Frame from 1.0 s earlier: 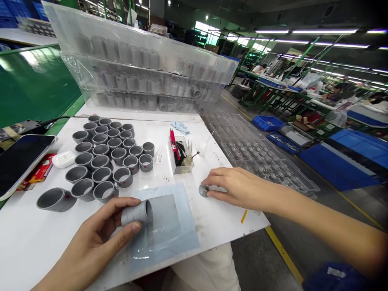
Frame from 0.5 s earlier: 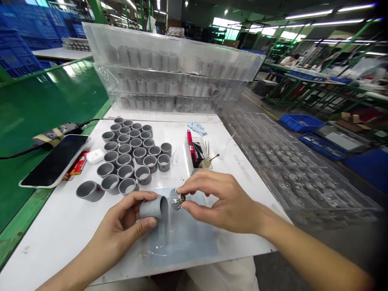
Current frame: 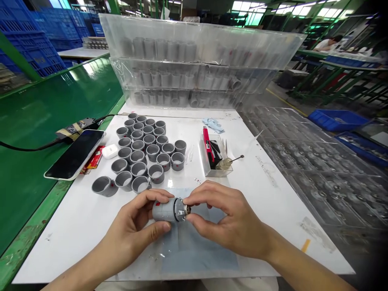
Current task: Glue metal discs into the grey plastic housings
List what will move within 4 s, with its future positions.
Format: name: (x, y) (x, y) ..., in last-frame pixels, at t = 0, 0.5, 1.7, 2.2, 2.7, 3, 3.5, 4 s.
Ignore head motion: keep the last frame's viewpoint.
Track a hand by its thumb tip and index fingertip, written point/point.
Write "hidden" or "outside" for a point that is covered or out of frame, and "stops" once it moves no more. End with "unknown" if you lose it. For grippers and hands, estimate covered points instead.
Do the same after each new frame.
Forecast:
grey plastic housing: (165, 210) (165, 211) (180, 213) (182, 211) (181, 210) (179, 206) (179, 208) (186, 223)
thin metal rod tool: (236, 159) (236, 159) (236, 159) (236, 157) (259, 162) (193, 198) (227, 186) (240, 155)
left hand: (168, 219)/(166, 203) (168, 221)/(167, 205) (179, 220)/(181, 182) (183, 220)/(176, 186) (184, 219)/(176, 184) (183, 217)/(175, 182) (181, 217)/(175, 184) (178, 227)/(191, 204)
right hand: (191, 216)/(185, 204) (190, 218)/(183, 206) (210, 204)/(201, 203) (239, 154)/(238, 158) (260, 159)/(262, 158) (191, 198)/(189, 202) (231, 182)/(231, 182) (242, 152)/(245, 157)

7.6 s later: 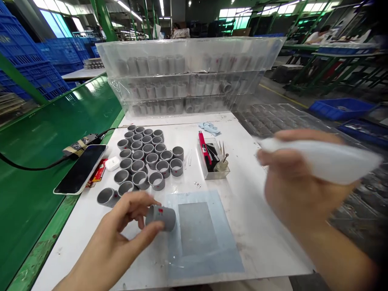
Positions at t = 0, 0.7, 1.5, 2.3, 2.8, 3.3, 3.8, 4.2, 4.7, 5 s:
white glue bottle: (281, 148) (218, 200) (199, 194) (200, 190) (199, 189) (201, 187) (208, 190) (209, 187) (209, 188) (206, 191)
left hand: (155, 220)/(155, 212) (161, 216)/(163, 202) (164, 231)/(163, 219) (164, 229)/(164, 214) (163, 230)/(163, 215) (164, 231)/(163, 216) (163, 225)/(162, 208) (165, 227)/(162, 205) (163, 221)/(158, 221) (160, 215)/(162, 206)

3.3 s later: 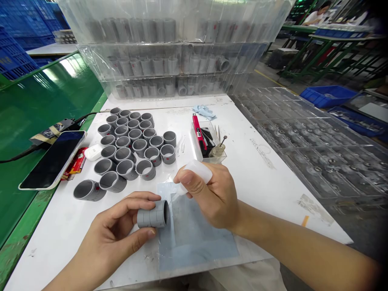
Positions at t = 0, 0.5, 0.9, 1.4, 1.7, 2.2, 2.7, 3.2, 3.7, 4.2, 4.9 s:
grey plastic housing: (153, 214) (152, 215) (151, 211) (151, 206) (151, 213) (150, 214) (150, 212) (151, 212) (151, 212) (152, 208) (152, 212)
white glue bottle: (195, 175) (204, 178) (206, 174) (205, 175) (202, 178) (198, 180) (198, 181) (201, 171) (199, 175) (203, 172) (202, 177)
left hand: (153, 224)/(153, 208) (152, 218)/(152, 199) (154, 219)/(151, 196) (152, 214)/(146, 214) (148, 207)/(152, 196) (148, 206)/(154, 199) (148, 207)/(153, 197) (155, 218)/(154, 195) (155, 219)/(154, 196) (156, 217)/(153, 194) (154, 223)/(151, 203)
right hand: (180, 172)/(188, 197) (195, 177)/(199, 204) (194, 173)/(201, 200) (193, 176)/(188, 195) (186, 182)/(179, 192) (182, 183)/(184, 198) (181, 184)/(184, 201) (190, 167)/(204, 198) (185, 173)/(192, 199) (193, 167)/(185, 190) (191, 180)/(180, 189)

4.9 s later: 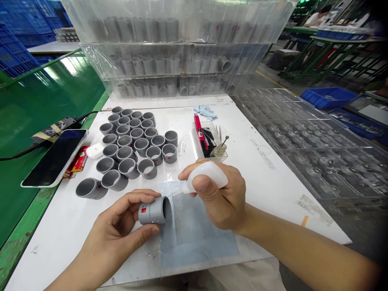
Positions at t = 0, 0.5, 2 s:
right hand: (194, 179)/(182, 188) (186, 176)/(200, 202) (191, 172)/(188, 191)

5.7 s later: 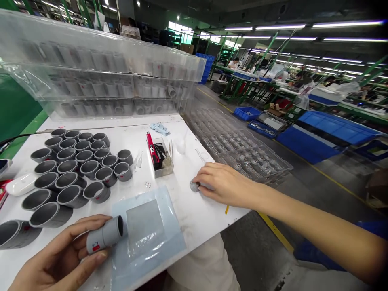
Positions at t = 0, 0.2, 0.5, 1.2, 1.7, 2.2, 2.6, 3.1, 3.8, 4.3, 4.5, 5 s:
grey plastic housing: hidden hidden hidden (100, 231) (98, 232) (98, 232) (99, 233) (99, 234) (111, 224) (126, 223) (134, 221) (142, 216)
metal disc insert: (195, 186) (194, 186) (194, 187) (124, 220) (119, 220) (118, 224) (118, 227) (117, 228) (124, 226) (128, 224) (134, 222) (141, 218)
thin metal rod tool: (166, 157) (166, 157) (166, 157) (166, 157) (166, 157) (166, 157) (166, 157) (166, 157) (166, 157) (166, 157) (166, 157) (172, 149)
right hand: (200, 188)/(194, 184) (193, 180)/(197, 182) (203, 188)/(191, 188) (141, 215)/(127, 215) (131, 221)/(119, 218) (132, 223)/(119, 219) (131, 225)/(120, 220) (129, 226)/(118, 222) (137, 233)/(123, 231) (167, 175)/(166, 179) (167, 155)/(171, 148) (178, 146)/(178, 145)

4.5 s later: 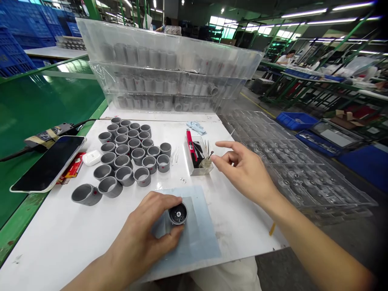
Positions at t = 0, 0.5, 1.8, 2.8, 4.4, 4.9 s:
grey plastic housing: (178, 213) (185, 210) (184, 209) (185, 213) (155, 225) (35, 270)
thin metal rod tool: (210, 156) (224, 150) (234, 148) (196, 206) (209, 154) (209, 154)
white glue bottle: (220, 150) (220, 150) (220, 150) (220, 150) (220, 150) (249, 137)
left hand: (177, 222)/(184, 202) (180, 221)/(186, 201) (179, 221)/(185, 200) (179, 221)/(188, 202) (153, 229)/(164, 212) unknown
right hand: (213, 157)/(215, 149) (232, 149)/(231, 148) (246, 146)/(245, 145) (201, 209)/(197, 207) (223, 151)/(227, 144) (240, 140)/(244, 142)

